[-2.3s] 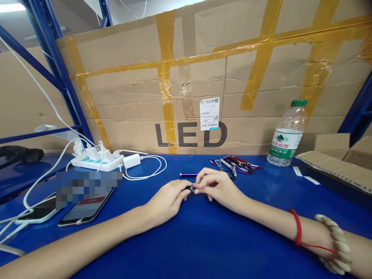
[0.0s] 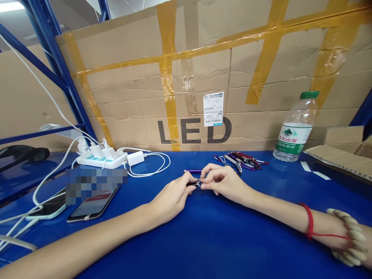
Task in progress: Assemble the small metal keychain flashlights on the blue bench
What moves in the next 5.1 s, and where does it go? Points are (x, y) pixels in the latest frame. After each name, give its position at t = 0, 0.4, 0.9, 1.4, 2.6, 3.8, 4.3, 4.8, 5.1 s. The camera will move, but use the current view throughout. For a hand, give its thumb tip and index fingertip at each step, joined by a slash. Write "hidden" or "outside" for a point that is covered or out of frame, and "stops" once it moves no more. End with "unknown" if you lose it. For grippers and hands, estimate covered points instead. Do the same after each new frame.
left hand: (194, 186)/(197, 187) (195, 188)/(196, 191) (195, 187)/(201, 186) (196, 189)/(199, 187) (192, 182)/(198, 176) (196, 190)/(197, 193) (196, 188)/(198, 192) (196, 187)/(200, 187) (196, 188)/(203, 184)
right hand: (200, 187)/(204, 190) (199, 189)/(210, 193) (200, 186)/(209, 189) (196, 182)/(209, 188) (199, 181)/(196, 178) (201, 194)/(204, 194) (198, 193)/(206, 192) stops

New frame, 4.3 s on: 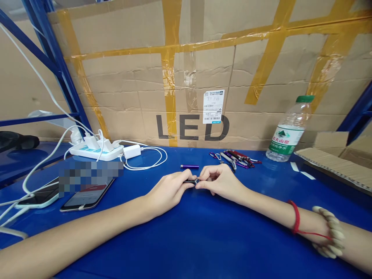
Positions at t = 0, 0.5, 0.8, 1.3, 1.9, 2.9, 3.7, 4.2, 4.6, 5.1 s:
black flashlight body: (190, 181) (189, 180) (190, 179) (191, 177) (189, 174) (188, 183) (187, 176) (187, 177) (188, 177) (186, 173)
small metal flashlight end cap: (197, 181) (196, 178) (195, 177) (195, 176) (194, 174) (194, 181) hidden hidden hidden hidden
small metal flashlight end cap: hidden hidden hidden hidden hidden hidden hidden (207, 174) (202, 174) (194, 173)
left hand: (192, 182)/(194, 185) (192, 180)/(196, 181) (192, 181)/(199, 179) (192, 179)/(199, 175) (189, 176)/(193, 181) (192, 183)/(192, 187) (192, 179)/(196, 168) (193, 179)/(196, 168) (193, 179)/(196, 169) (191, 174)/(193, 171)
right hand: (194, 186)/(202, 186) (195, 183)/(199, 183) (195, 182)/(201, 184) (193, 179)/(202, 187) (196, 177)/(196, 178) (194, 183)/(204, 187) (201, 172)/(196, 168) (200, 173)/(214, 167) (216, 176)/(209, 169) (198, 178)/(192, 171)

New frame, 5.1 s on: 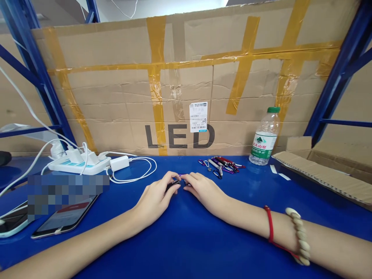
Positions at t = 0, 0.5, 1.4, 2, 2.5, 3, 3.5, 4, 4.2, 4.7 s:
black flashlight body: (173, 183) (174, 181) (177, 183) (178, 186) (178, 188) (177, 185) (177, 192) (176, 191) (176, 188) (175, 178)
small metal flashlight end cap: (183, 182) (182, 182) (181, 183) (181, 186) (182, 188) (181, 185) (183, 192) (183, 191) (183, 188) (183, 180)
left hand: (178, 184)/(180, 181) (178, 182)/(180, 182) (179, 185)/(183, 186) (178, 186)/(184, 189) (181, 189)/(187, 188) (179, 186)/(183, 189) (179, 194)/(179, 197) (177, 191)/(177, 196) (179, 189)/(182, 188) (174, 179)/(183, 175)
right hand: (186, 187)/(180, 181) (184, 186)/(178, 184) (183, 182)/(182, 182) (182, 191)/(181, 189) (183, 190)/(183, 189) (183, 187)/(179, 186) (185, 194)/(185, 198) (183, 194)/(186, 196) (183, 190)/(183, 191) (183, 178)/(186, 189)

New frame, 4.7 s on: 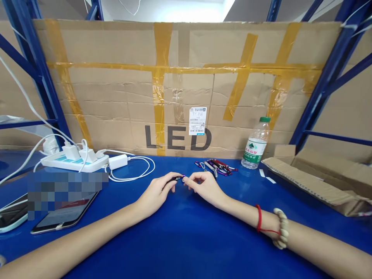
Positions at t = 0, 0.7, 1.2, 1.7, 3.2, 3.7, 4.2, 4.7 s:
small metal flashlight end cap: (183, 181) (186, 193) (179, 183) (177, 179) (178, 182) stops
left hand: (175, 179)/(183, 176) (177, 180)/(180, 178) (175, 181)/(178, 179) (176, 182)/(178, 181) (176, 184)/(178, 182) (175, 184)/(178, 182) (175, 184)/(178, 187) (176, 183)/(179, 187)
right hand: (184, 178)/(185, 188) (188, 196)/(184, 192) (175, 189)/(176, 189) (178, 179)/(176, 177) (179, 181)/(174, 175) (178, 181)/(178, 182) (179, 187)/(181, 188) (180, 186)/(181, 187)

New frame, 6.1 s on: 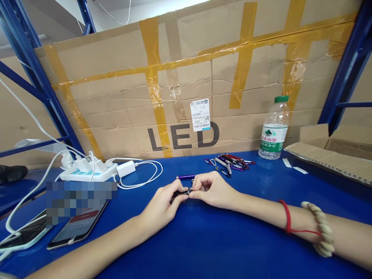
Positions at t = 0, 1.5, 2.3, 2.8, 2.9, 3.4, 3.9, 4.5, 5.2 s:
black flashlight body: (181, 193) (181, 185) (184, 187) (184, 189) (184, 188) (184, 194) (184, 191) (183, 190) (186, 192)
small metal flashlight end cap: (190, 191) (186, 184) (186, 188) (187, 188) (188, 188) (189, 194) (188, 190) (186, 188) hidden
left hand: (186, 193)/(184, 197) (182, 188)/(187, 187) (182, 188)/(188, 196) (185, 191)/(193, 192) (185, 192)/(192, 192) (185, 197)/(188, 198) (184, 193)/(188, 193) (182, 193)/(185, 194) (184, 194)/(188, 192)
right hand: (187, 196)/(195, 196) (186, 186)/(188, 183) (187, 189)/(189, 194) (188, 190)/(192, 193) (188, 191)/(192, 193) (188, 198)/(199, 198) (187, 196)/(197, 195) (184, 189)/(194, 193) (184, 185)/(198, 193)

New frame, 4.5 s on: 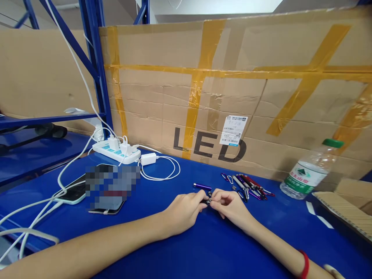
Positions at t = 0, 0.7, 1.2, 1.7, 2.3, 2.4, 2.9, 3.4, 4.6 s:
black flashlight body: (204, 201) (207, 204) (206, 201) (205, 200) (205, 199) (205, 197) (203, 194) stops
small metal flashlight end cap: (209, 201) hidden hidden hidden hidden hidden (207, 195) (207, 197) (206, 193)
left hand: (204, 204)/(205, 205) (206, 206)/(208, 205) (206, 204)/(209, 203) (205, 202)/(205, 205) (207, 202)/(211, 200) (206, 200)/(213, 195) (203, 196)/(208, 195) stops
right hand: (208, 203)/(214, 208) (208, 198)/(218, 209) (207, 197)/(217, 207) (208, 194)/(215, 206) (208, 194)/(215, 207) (207, 194)/(214, 205) (208, 192)/(212, 197) (207, 193)/(208, 195) (209, 194)/(206, 193)

